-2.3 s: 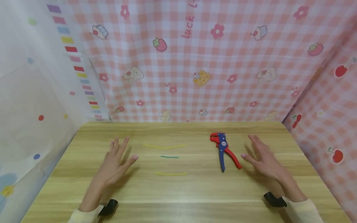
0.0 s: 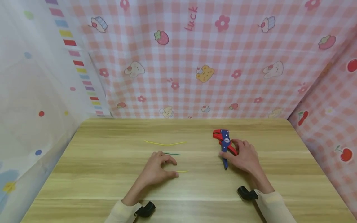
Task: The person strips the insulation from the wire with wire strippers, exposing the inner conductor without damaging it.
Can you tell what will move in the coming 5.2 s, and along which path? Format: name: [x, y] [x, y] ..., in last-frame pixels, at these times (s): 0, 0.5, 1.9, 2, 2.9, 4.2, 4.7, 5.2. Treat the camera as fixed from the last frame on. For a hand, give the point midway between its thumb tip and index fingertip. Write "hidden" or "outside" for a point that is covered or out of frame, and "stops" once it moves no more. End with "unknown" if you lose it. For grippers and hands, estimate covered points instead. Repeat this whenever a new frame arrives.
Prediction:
red and blue wire stripper: [226, 141] [227, 142] [230, 147] [232, 146] [228, 146] [227, 144] [225, 143] [221, 145]
medium-length yellow wire: [179, 172] [178, 172] [173, 166] [173, 167] [168, 157] [172, 147] [178, 140] [180, 140]
left hand: [177, 167] [176, 169] [171, 163] [171, 163] [168, 154] [172, 144] [178, 136] [180, 139]
right hand: [223, 144] [224, 146] [227, 158] [227, 157] [220, 153] [217, 150] [215, 149] [210, 151]

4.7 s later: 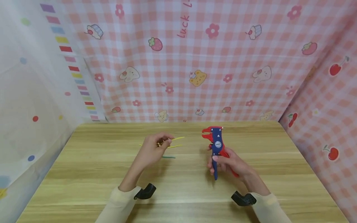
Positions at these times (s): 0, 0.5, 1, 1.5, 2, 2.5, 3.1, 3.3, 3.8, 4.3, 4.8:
red and blue wire stripper: [218, 144] [215, 147] [213, 149] [211, 151] [209, 153] [208, 153] stops
medium-length yellow wire: [171, 140] [174, 141] [176, 144] [176, 144] [180, 144] stops
left hand: [172, 139] [174, 141] [177, 144] [177, 144] [178, 145] stops
right hand: [208, 150] [204, 153] [201, 156] [198, 158] [196, 159] [195, 160] [194, 161] stops

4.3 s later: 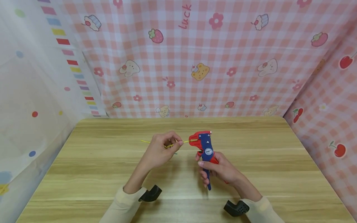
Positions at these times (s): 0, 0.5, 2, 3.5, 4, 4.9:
red and blue wire stripper: [209, 151] [208, 151] [209, 149] [219, 145] [223, 143] [227, 142]
medium-length yellow wire: [182, 142] [182, 142] [182, 140] [172, 144] [168, 152] [163, 162]
left hand: [182, 143] [182, 142] [180, 141] [172, 145] [168, 151] [163, 161]
right hand: [196, 160] [196, 160] [198, 160] [207, 153] [210, 151] [214, 148]

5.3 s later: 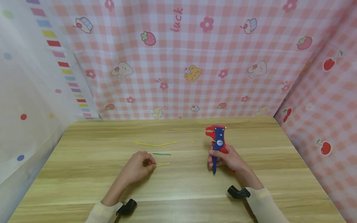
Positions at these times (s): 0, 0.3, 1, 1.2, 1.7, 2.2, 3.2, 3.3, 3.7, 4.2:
red and blue wire stripper: [220, 143] [220, 143] [218, 142] [218, 142] [219, 142] [218, 143] [212, 145] [212, 146] [210, 145] [208, 147]
short green wire: [162, 154] [162, 154] [162, 154] [162, 154] [164, 154] [163, 150] [166, 145] [169, 145] [172, 145] [173, 143]
left hand: [155, 164] [155, 161] [160, 153] [161, 152] [160, 153] [159, 150] [164, 144] [165, 145] [169, 145] [170, 144]
right hand: [207, 149] [207, 149] [207, 149] [207, 149] [207, 148] [206, 150] [201, 153] [201, 153] [199, 154] [197, 156]

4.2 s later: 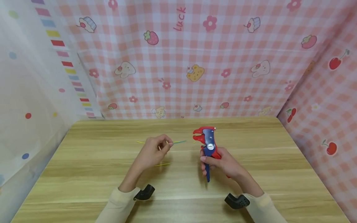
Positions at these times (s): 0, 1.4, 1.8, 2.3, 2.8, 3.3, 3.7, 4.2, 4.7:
red and blue wire stripper: [210, 147] [208, 150] stops
right hand: [199, 156] [197, 160] [196, 161] [195, 163] stops

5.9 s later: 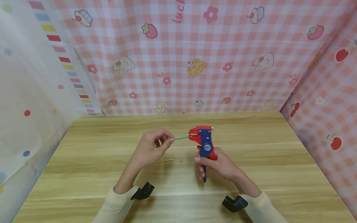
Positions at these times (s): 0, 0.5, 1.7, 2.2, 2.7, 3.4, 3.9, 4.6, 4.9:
red and blue wire stripper: [207, 147] [209, 145] [213, 143] [215, 142] [218, 140] [223, 138] stops
short green wire: [181, 138] [179, 142] [168, 141] [164, 143] [162, 149] [161, 152] stops
left hand: [173, 140] [172, 141] [163, 140] [159, 145] [156, 148] [155, 152] [157, 148] [164, 137] [167, 140]
right hand: [196, 158] [197, 157] [200, 154] [202, 152] [204, 149] [210, 145] stops

